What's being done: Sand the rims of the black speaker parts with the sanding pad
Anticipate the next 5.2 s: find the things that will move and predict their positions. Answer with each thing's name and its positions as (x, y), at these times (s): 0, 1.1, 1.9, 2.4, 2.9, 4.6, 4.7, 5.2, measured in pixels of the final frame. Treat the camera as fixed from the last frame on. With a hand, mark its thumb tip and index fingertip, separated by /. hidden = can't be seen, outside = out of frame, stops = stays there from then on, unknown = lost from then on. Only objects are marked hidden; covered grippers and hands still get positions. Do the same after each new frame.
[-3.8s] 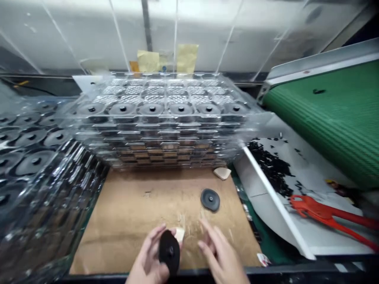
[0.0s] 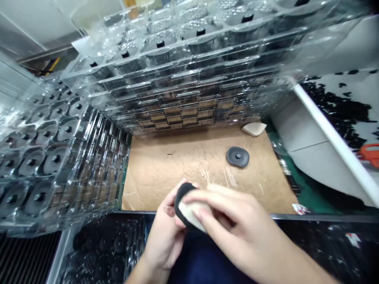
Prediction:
black oval speaker part: (187, 205) (188, 204) (195, 222) (205, 233) (210, 240) (193, 221) (182, 213) (184, 213)
cream triangular sanding pad: (193, 213) (217, 186) (187, 204) (197, 198) (208, 192) (175, 199) (209, 189) (206, 200)
left hand: (192, 218)/(187, 187) (181, 211)/(179, 182) (199, 212)/(194, 191) (212, 227)/(207, 199) (214, 232)/(218, 211) (176, 238)/(187, 189) (174, 231)/(178, 187) (174, 235)/(178, 190)
right hand: (193, 208)/(177, 206) (220, 191)/(210, 189) (199, 211)/(181, 207) (225, 231)/(198, 228) (222, 197)/(203, 197) (207, 205)/(185, 202) (213, 193)/(202, 188) (220, 205)/(205, 190)

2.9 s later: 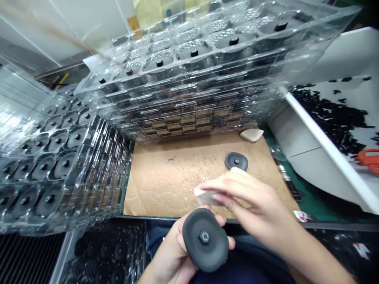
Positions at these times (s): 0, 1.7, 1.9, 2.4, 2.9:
black oval speaker part: (205, 239) (189, 221) (179, 213) stops
cream triangular sanding pad: (205, 195) (171, 200) (204, 191) (199, 201) (196, 218)
left hand: (208, 231)/(213, 212) (172, 235)/(185, 191) (170, 229)/(176, 190) (170, 232)/(176, 192) (171, 233)/(174, 188)
right hand: (216, 199)/(198, 198) (200, 204)/(181, 202) (210, 195)/(199, 191) (213, 205)/(199, 191) (204, 215)/(184, 214)

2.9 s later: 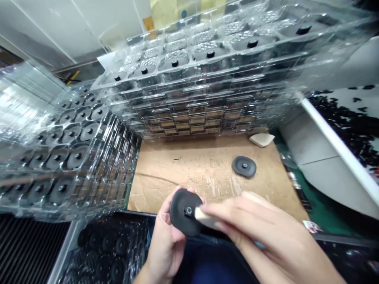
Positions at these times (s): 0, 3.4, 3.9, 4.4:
black oval speaker part: (188, 212) (189, 218) (192, 221) (188, 208)
cream triangular sanding pad: (206, 219) (204, 226) (202, 210) (231, 247)
left hand: (181, 230)/(182, 187) (180, 246)/(179, 194) (188, 247)/(181, 196) (182, 213)/(183, 187)
right hand: (214, 216)/(194, 213) (215, 228)/(197, 219) (225, 225)/(204, 213) (228, 235)/(216, 228)

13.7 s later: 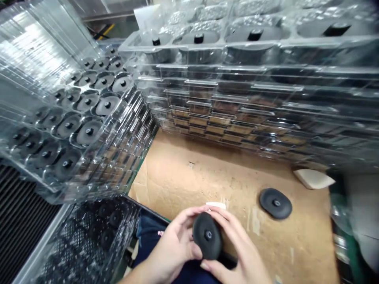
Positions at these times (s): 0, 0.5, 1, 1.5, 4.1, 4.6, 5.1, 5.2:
black oval speaker part: (207, 235) (190, 206) (186, 196) (187, 196) (198, 263) (192, 259) (185, 224) (185, 222)
cream triangular sanding pad: (217, 206) (215, 211) (208, 208) (194, 211) (228, 235) (228, 235) (228, 235) (224, 234)
left hand: (201, 256)/(202, 212) (180, 206)/(185, 191) (183, 200)/(178, 186) (188, 204)/(180, 186) (179, 269)/(195, 218) (172, 269)/(189, 221) (170, 227)/(179, 199) (171, 225)/(179, 197)
right hand: (202, 259)/(208, 214) (224, 215)/(221, 204) (211, 205)/(205, 199) (199, 201)/(190, 200) unknown

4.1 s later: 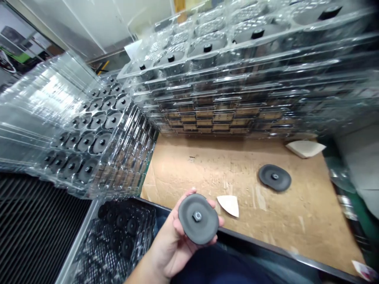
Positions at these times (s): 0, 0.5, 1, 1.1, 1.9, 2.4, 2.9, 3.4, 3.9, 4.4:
black oval speaker part: (198, 219) (193, 216) (188, 200) (188, 199) (196, 209) (216, 233) (210, 219) (205, 208) (207, 230) (214, 232)
cream triangular sanding pad: (229, 205) (229, 205) (229, 205) (224, 205) (202, 238) (227, 222) (213, 207) (245, 222) (206, 219) (215, 204)
left hand: (182, 220)/(194, 191) (177, 222)/(189, 193) (175, 201)/(182, 183) (176, 200)/(181, 182) (202, 216)/(199, 193) (217, 243)/(212, 204) unknown

